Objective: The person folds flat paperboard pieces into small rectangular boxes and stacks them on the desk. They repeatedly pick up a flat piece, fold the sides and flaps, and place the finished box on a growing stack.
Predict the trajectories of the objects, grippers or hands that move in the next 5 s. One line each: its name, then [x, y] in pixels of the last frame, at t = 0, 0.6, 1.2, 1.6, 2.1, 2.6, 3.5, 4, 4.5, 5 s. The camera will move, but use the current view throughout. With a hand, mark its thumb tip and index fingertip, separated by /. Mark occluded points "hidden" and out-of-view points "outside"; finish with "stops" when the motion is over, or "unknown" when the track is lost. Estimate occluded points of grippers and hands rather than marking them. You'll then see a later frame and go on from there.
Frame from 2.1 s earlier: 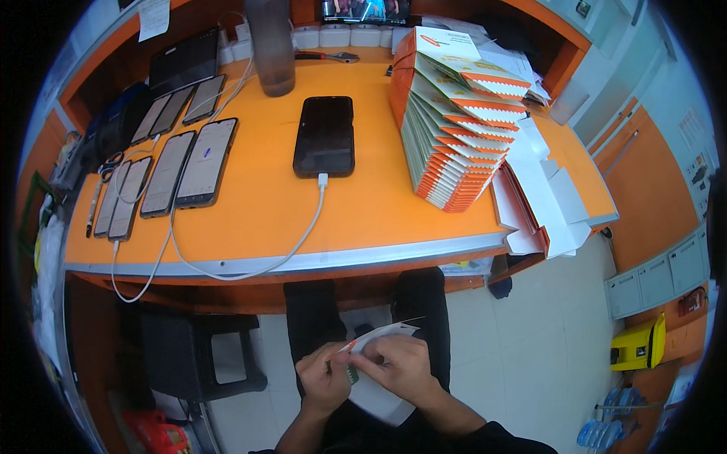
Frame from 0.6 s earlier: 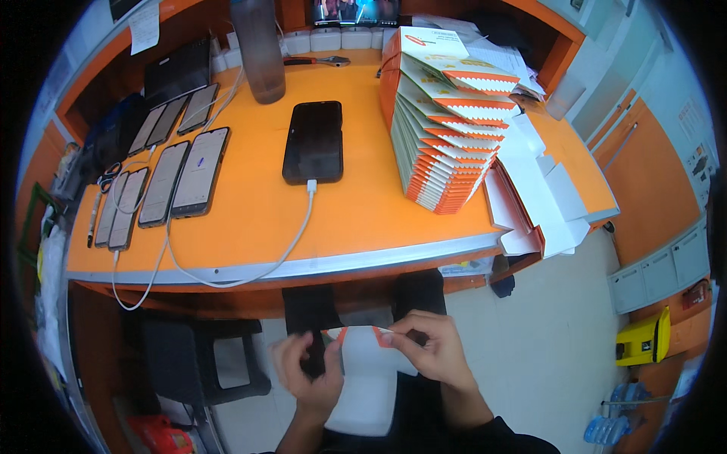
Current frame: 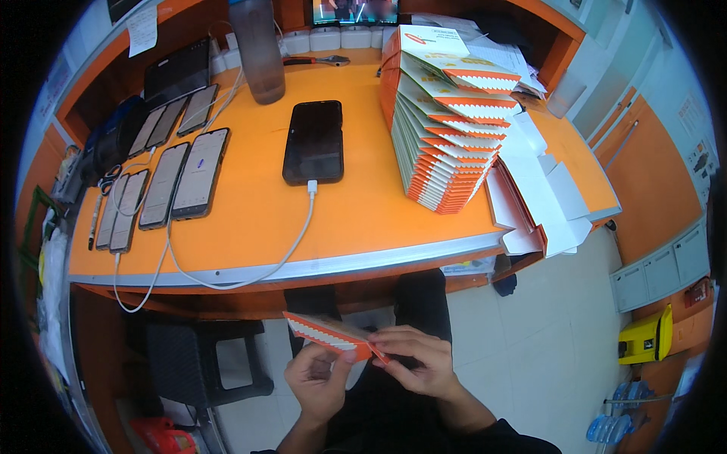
orange, green and white paperboard box blank: [338, 338] [339, 353] [337, 351] [335, 349] [337, 351] [336, 354] [379, 370] [367, 383] [391, 374] [381, 348]
left hand: [349, 355]/[343, 343] [352, 354]/[351, 343] [351, 357]/[353, 349] [352, 354]/[351, 343] [353, 354]/[353, 342] [355, 355]/[354, 345] [357, 370]/[347, 352] [334, 362]/[336, 376] [366, 363]/[376, 356] [389, 389]/[372, 375]
right hand: [374, 364]/[374, 342] [370, 361]/[367, 346] [379, 364]/[372, 351] [372, 359]/[366, 350] [373, 359]/[368, 346] [371, 358]/[369, 347] [388, 349]/[393, 334] [370, 351]/[382, 351] [420, 344]/[433, 339] [397, 317]/[392, 330]

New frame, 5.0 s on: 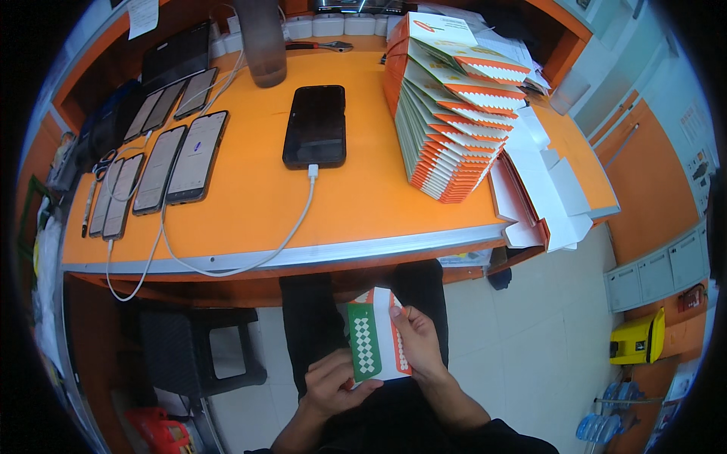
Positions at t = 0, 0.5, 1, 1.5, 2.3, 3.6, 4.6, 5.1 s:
orange, green and white paperboard box blank: [378, 338] [395, 347] [492, 287] [438, 20] [448, 41] [451, 30] stops
orange, green and white paperboard box blank: [545, 182] [545, 182] [545, 182] [545, 182] [545, 182] [538, 177] [538, 182] [571, 150]
left hand: [386, 381]/[369, 366] [373, 383]/[366, 369] [346, 354]/[332, 312] [346, 323]/[336, 308] [344, 325]/[335, 314] stops
right hand: [395, 307]/[389, 321] [435, 333]/[422, 311] [634, 269]/[637, 235] [499, 56]/[465, 25] [504, 87]/[483, 54] [538, 176]/[543, 190] [541, 177]/[535, 180] [589, 154]/[582, 153]

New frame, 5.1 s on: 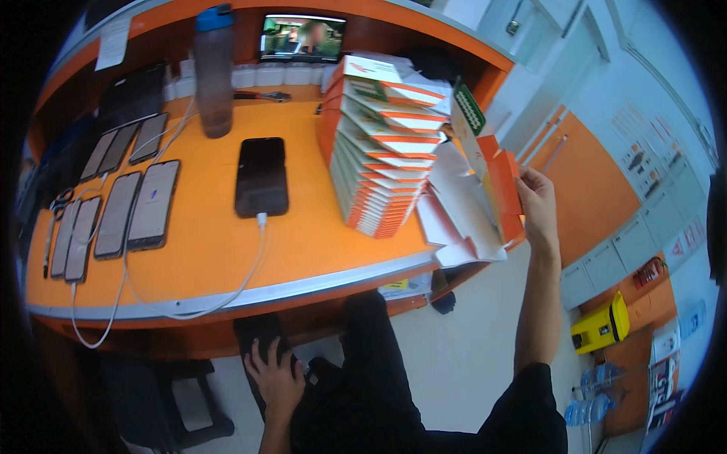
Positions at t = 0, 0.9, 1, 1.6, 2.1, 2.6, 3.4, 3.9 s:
orange, green and white paperboard box blank: [491, 176] [463, 194] [459, 178] [535, 193] [549, 157] [367, 262] [326, 351] [328, 359]
left hand: [299, 364]/[291, 355] [472, 288]/[477, 256] [479, 260]/[476, 227] [468, 256]/[460, 232] [467, 260]/[454, 236] [371, 334]/[364, 273] [311, 361]/[305, 342] [307, 366]/[297, 343]
right hand: [509, 176]/[502, 177] [477, 200]/[470, 199] [481, 195]/[472, 191] [559, 195]/[550, 189] [576, 150]/[563, 145] [440, 353]/[426, 337] [339, 330]/[330, 306] [316, 353]/[312, 340]

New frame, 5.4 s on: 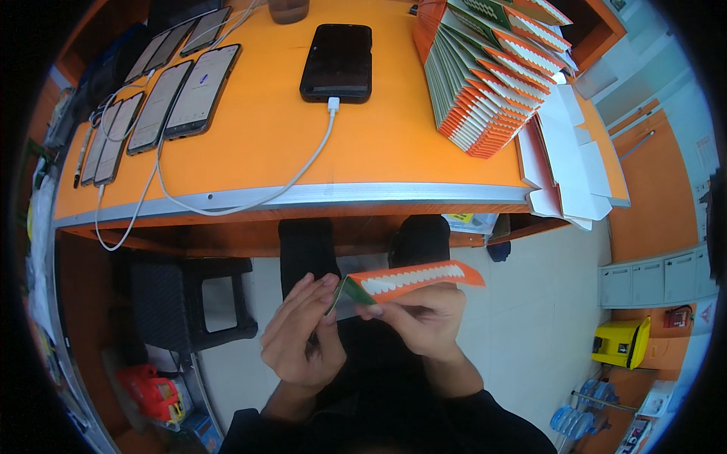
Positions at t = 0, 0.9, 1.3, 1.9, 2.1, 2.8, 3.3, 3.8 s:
orange, green and white paperboard box blank: [398, 286] [396, 280] [407, 275] [396, 261] [391, 270] [368, 295] [366, 301] [359, 305]
left hand: [328, 303]/[330, 293] [342, 302]/[343, 291] [350, 303]/[358, 285] [367, 297]/[358, 257] [354, 286]/[349, 273] [309, 279]/[323, 289] [304, 269]/[320, 275] [300, 284]/[311, 291]
right hand: [372, 307]/[367, 296] [370, 302]/[369, 290] [368, 300]/[372, 283] [363, 303]/[365, 285] [364, 291]/[377, 281] [409, 268]/[417, 247] [414, 267]/[396, 243] [407, 288]/[377, 275]

